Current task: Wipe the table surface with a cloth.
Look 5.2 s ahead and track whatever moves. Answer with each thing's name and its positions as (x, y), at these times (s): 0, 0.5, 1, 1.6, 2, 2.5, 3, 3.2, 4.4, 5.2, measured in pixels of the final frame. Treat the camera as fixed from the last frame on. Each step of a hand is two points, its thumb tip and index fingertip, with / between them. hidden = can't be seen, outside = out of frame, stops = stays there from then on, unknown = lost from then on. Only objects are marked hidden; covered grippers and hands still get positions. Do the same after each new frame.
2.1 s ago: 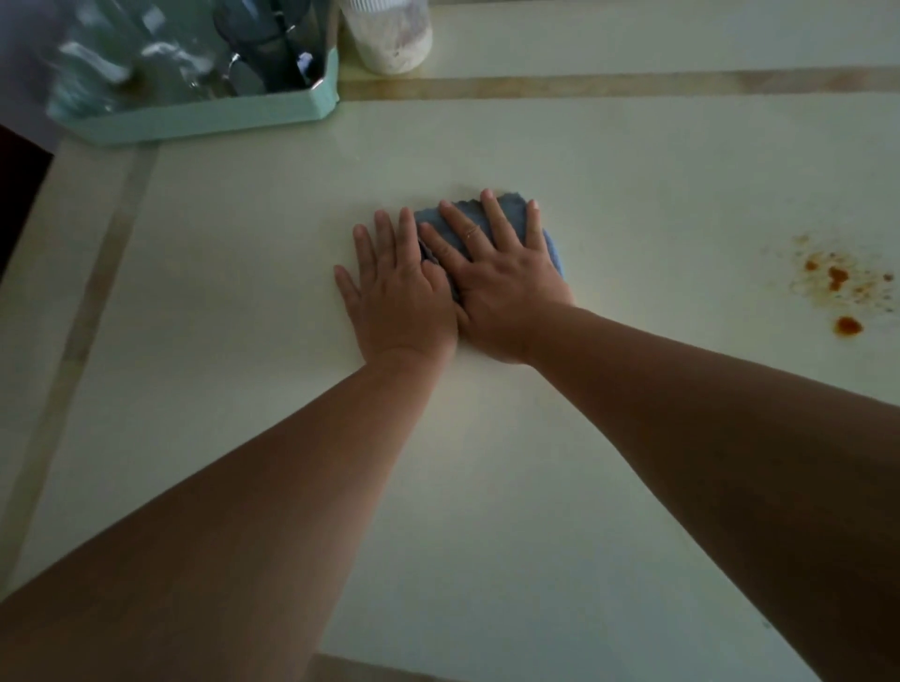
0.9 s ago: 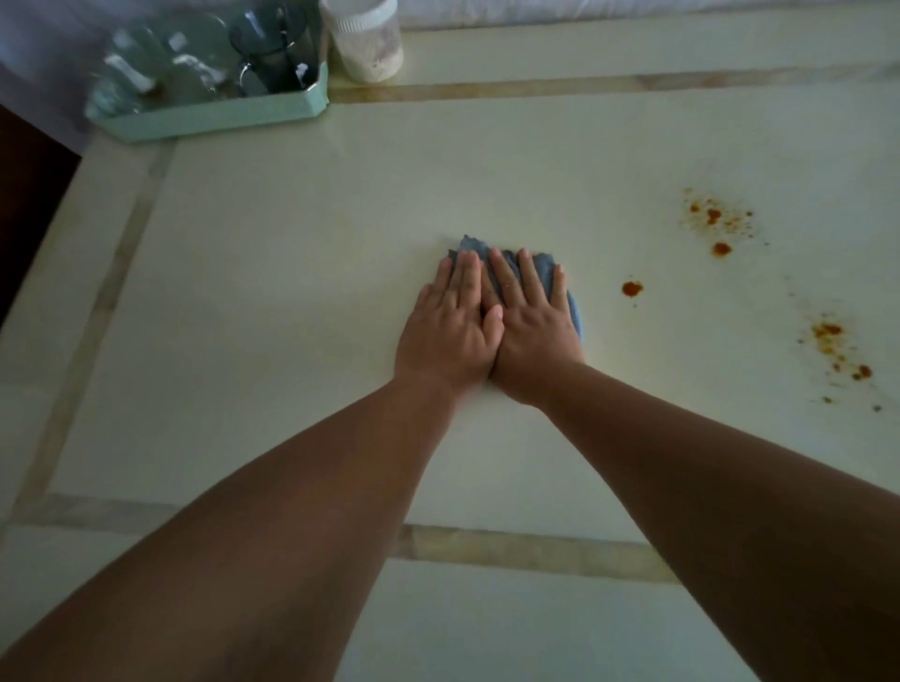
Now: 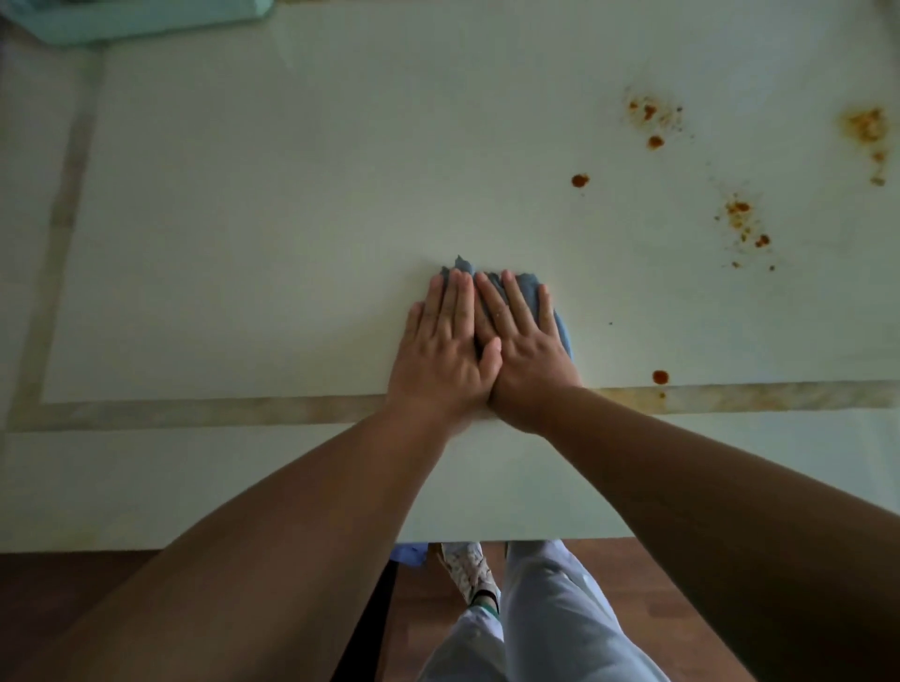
blue cloth: (503, 318) (480, 195) (457, 81) (451, 36) (480, 83) (527, 230) (564, 335) (595, 365) (697, 316) (595, 159)
left hand: (492, 342)/(459, 282) (471, 207)/(436, 158) (444, 92)/(410, 46) (432, 43)/(400, 8) (460, 89)/(427, 52) (508, 243)/(470, 191) (553, 354)/(502, 301) (583, 391)/(525, 343) (708, 337)/(630, 290) (593, 171)/(534, 137)
right hand: (477, 357)/(473, 289) (456, 237)/(449, 174) (431, 122)/(423, 58) (420, 77)/(413, 10) (446, 124)/(443, 53) (492, 268)/(491, 200) (532, 377)/(522, 310) (571, 408)/(553, 343) (667, 370)/(650, 299) (567, 207)/(554, 140)

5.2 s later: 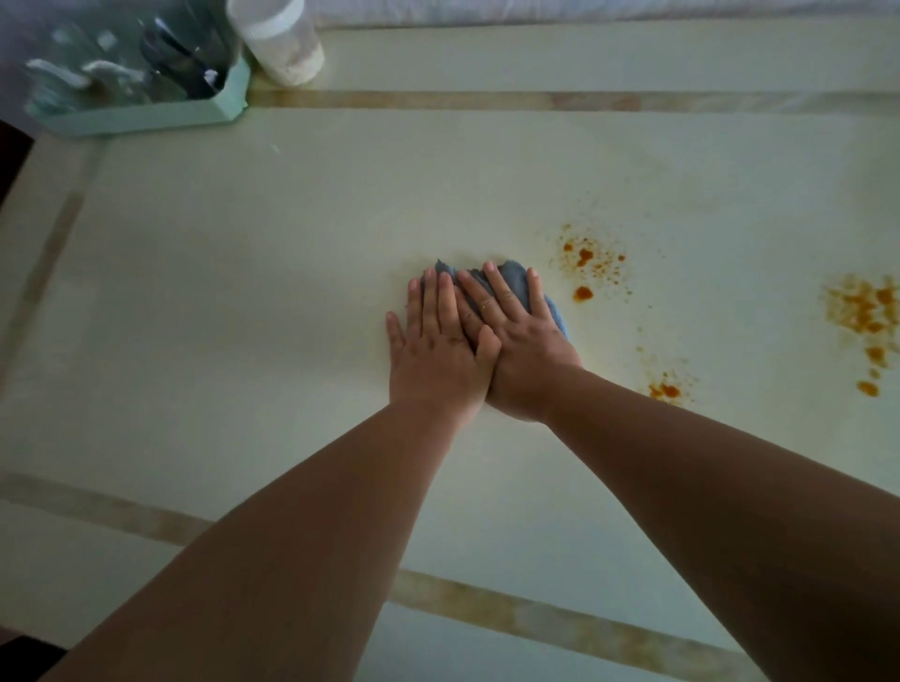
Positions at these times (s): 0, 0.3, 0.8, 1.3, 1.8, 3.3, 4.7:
blue cloth: (498, 308) (492, 253) (493, 183) (502, 188) (592, 249) (725, 481) (650, 155)
left hand: (481, 327)/(439, 274) (474, 269)/(438, 221) (471, 196)/(445, 149) (479, 198)/(452, 153) (574, 258)/(538, 205) (725, 520)/(657, 429) (628, 169)/(598, 117)
right hand: (461, 355)/(454, 282) (454, 299)/(452, 228) (452, 224)/(457, 155) (463, 232)/(465, 159) (548, 293)/(553, 217) (690, 531)/(677, 447) (602, 200)/(615, 126)

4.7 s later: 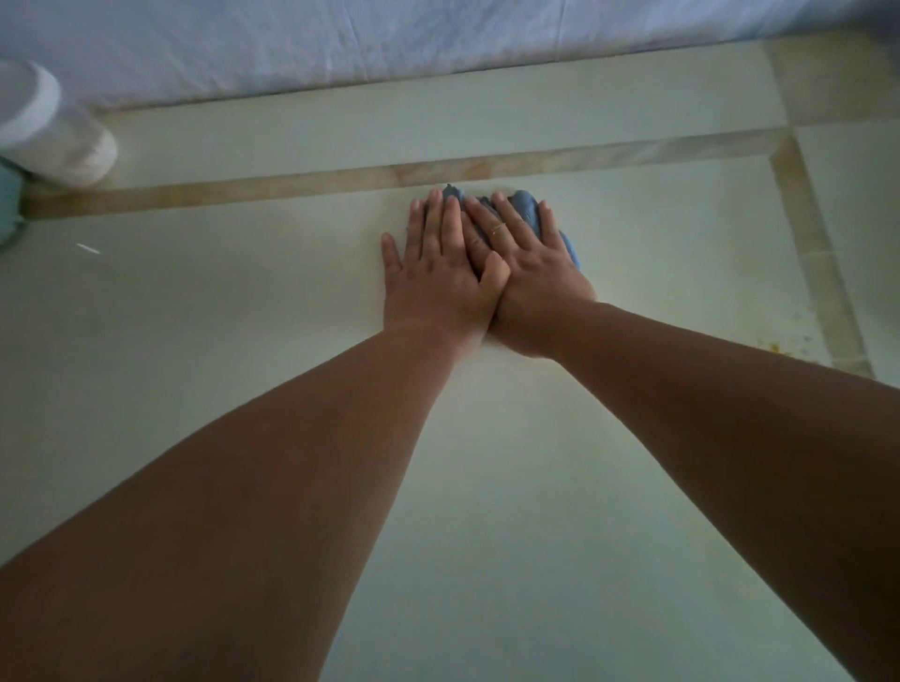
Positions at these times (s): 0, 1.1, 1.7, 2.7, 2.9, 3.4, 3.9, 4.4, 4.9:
blue cloth: (508, 235) (632, 552) outside outside outside outside outside outside outside
left hand: (486, 255)/(444, 196) (613, 586)/(540, 503) outside outside outside outside outside outside outside
right hand: (466, 291)/(463, 207) (584, 615)/(569, 520) outside outside outside outside outside outside outside

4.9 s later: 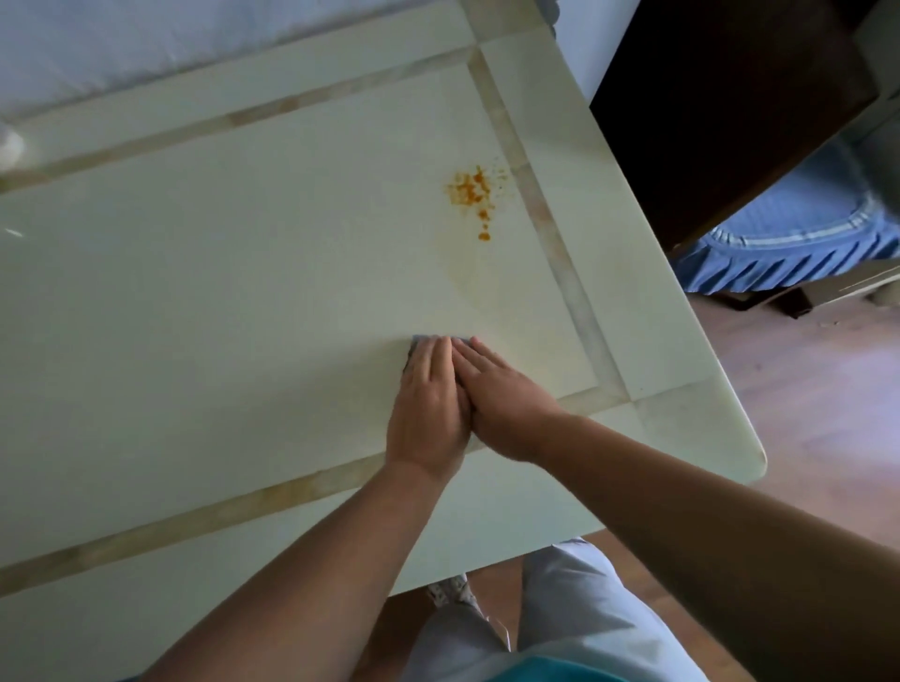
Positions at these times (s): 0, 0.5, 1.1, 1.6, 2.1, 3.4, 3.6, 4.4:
blue cloth: (450, 371) (443, 307) (438, 250) (447, 174) (477, 125) (495, 372) (490, 373) (361, 455)
left hand: (448, 382)/(435, 345) (460, 332)/(430, 290) (459, 274)/(424, 233) (470, 193)/(430, 155) (501, 153)/(466, 112) (412, 410)/(397, 373) (392, 434)/(355, 396) (271, 527)/(259, 489)
right hand: (464, 390)/(444, 336) (462, 323)/(442, 276) (419, 281)/(419, 234) (434, 189)/(427, 156) (461, 126)/(466, 102) (470, 368)/(484, 325) (437, 403)/(452, 345) (314, 499)/(316, 431)

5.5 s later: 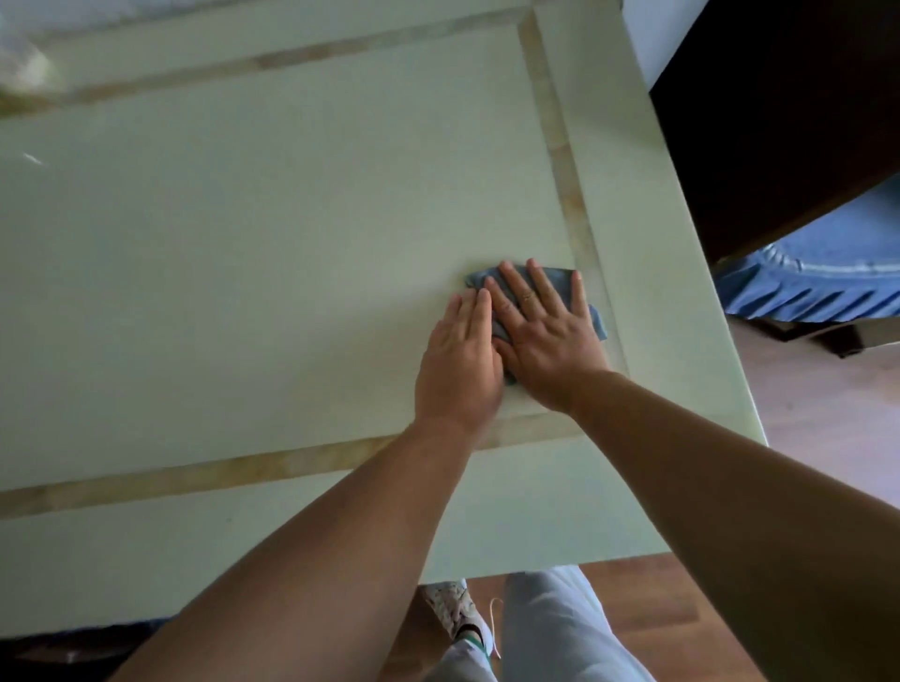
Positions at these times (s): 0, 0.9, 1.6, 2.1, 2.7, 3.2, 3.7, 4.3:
blue cloth: (534, 315) (502, 85) (501, 56) (509, 199) (387, 479) (403, 529) (597, 526) (663, 491)
left hand: (486, 344)/(477, 302) (467, 114)/(451, 71) (454, 69)/(447, 30) (459, 221)/(450, 178) (341, 535)/(320, 469) (401, 559)/(368, 494) (575, 545)/(552, 530) (643, 589)/(622, 491)
right hand: (489, 335)/(493, 286) (462, 97)/(463, 57) (461, 59)/(468, 16) (461, 212)/(473, 162) (340, 526)/(340, 448) (419, 561)/(406, 503) (644, 493)/(614, 480) (709, 538)/(683, 456)

